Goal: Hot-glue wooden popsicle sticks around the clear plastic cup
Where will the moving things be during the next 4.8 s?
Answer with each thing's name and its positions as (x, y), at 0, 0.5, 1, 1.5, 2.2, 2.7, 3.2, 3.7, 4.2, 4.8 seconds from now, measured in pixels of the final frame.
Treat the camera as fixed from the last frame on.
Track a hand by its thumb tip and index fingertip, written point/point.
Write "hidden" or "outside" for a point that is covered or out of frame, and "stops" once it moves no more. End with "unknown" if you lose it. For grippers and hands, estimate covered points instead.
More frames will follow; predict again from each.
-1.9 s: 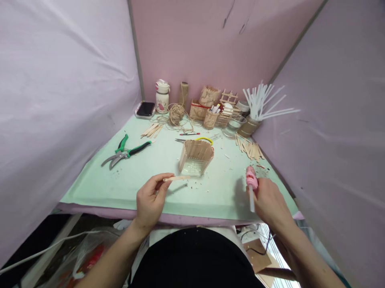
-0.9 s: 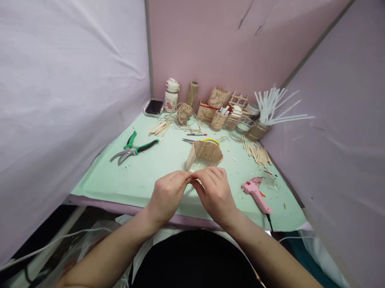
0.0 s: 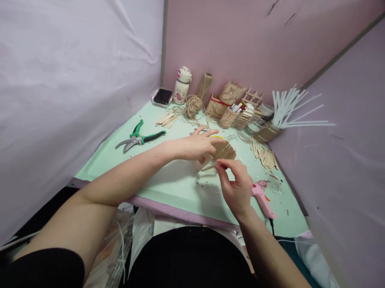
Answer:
wooden popsicle stick: (209, 167) (237, 173) (234, 175) (236, 175) (209, 171) (208, 170) (208, 168) stops
left hand: (202, 159)/(205, 160) (204, 176)/(204, 173) (210, 178)/(212, 179) (186, 156)/(188, 159) (199, 156)/(215, 158) (199, 157)/(211, 159) (199, 158)/(211, 159) (203, 160)/(211, 160) (208, 161)/(211, 161) (212, 162)/(209, 162)
right hand: (218, 165)/(216, 163) (256, 168)/(256, 166) (256, 169)/(256, 168) (256, 170)/(255, 168) (217, 170)/(216, 169) (215, 167)/(213, 166) (215, 165)/(214, 164) (216, 164)/(214, 161) (215, 162)/(213, 160) (215, 163)/(212, 158)

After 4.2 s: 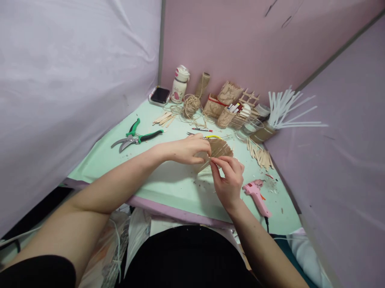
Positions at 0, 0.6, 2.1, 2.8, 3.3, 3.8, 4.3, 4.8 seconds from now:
clear plastic cup covered with popsicle sticks: (215, 154) (215, 155) (216, 155) (210, 141) (213, 142) (214, 144) (211, 138) (209, 144)
left hand: (205, 161)/(208, 160) (209, 162)/(206, 161) (200, 161)/(201, 166) (205, 144)/(199, 140) (209, 146)/(202, 145) (210, 146)/(202, 146) (208, 142)/(201, 143) (205, 155)/(203, 159)
right hand: (212, 162)/(210, 159) (212, 162)/(210, 158) (202, 167)/(210, 154) (219, 162)/(218, 165) (219, 158)/(217, 163) (218, 159)/(217, 164) (224, 157)/(218, 157) (224, 158)/(222, 155)

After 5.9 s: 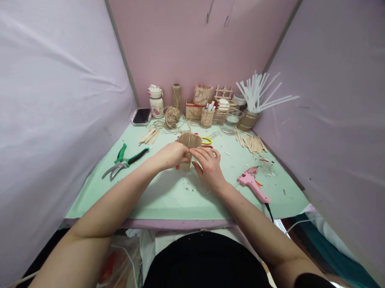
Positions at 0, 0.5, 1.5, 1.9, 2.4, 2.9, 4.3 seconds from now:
right hand: (195, 160)/(188, 151) (198, 161)/(196, 155) (192, 167)/(191, 170) (194, 164)/(193, 165) (194, 154)/(190, 152) (191, 158)/(189, 153) (198, 159)/(202, 141)

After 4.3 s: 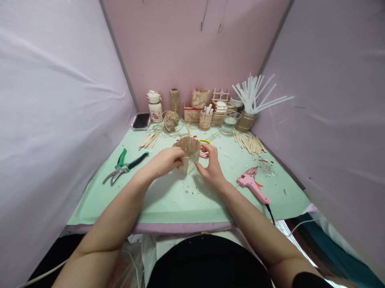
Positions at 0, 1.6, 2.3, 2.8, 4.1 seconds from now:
clear plastic cup covered with popsicle sticks: (188, 154) (195, 163) (196, 163) (194, 161) (193, 161)
left hand: (179, 162)/(182, 164) (181, 179)/(186, 159) stops
right hand: (197, 162)/(200, 144) (200, 176)/(209, 153) (190, 187)/(184, 181) (185, 163)/(188, 166) (184, 162)/(190, 169)

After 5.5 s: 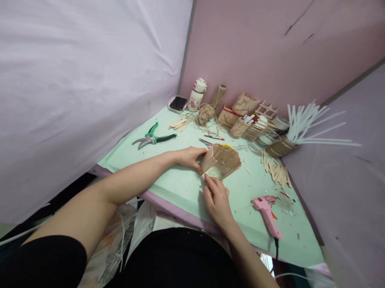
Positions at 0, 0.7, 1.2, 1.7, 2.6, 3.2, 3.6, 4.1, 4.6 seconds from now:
right hand: (206, 186)/(202, 175) (203, 189)/(202, 172) (220, 169)/(220, 164) (218, 161)/(216, 163) stops

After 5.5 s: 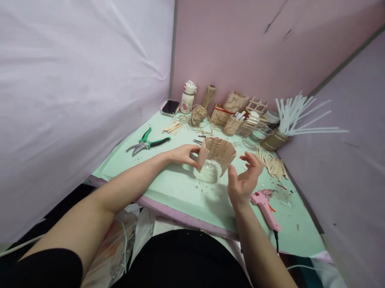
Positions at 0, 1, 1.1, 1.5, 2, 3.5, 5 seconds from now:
left hand: (200, 170)/(206, 156) (198, 165)/(205, 157) (200, 165)/(207, 155) (201, 162)/(206, 155) (200, 160)/(206, 156) (199, 168)/(208, 152) (197, 149)/(196, 141)
right hand: (231, 165)/(245, 152) (218, 175)/(231, 153) (216, 175)/(233, 153) (215, 175)/(232, 154) (225, 170)/(231, 153) (219, 167)/(225, 152) (287, 157)/(284, 164)

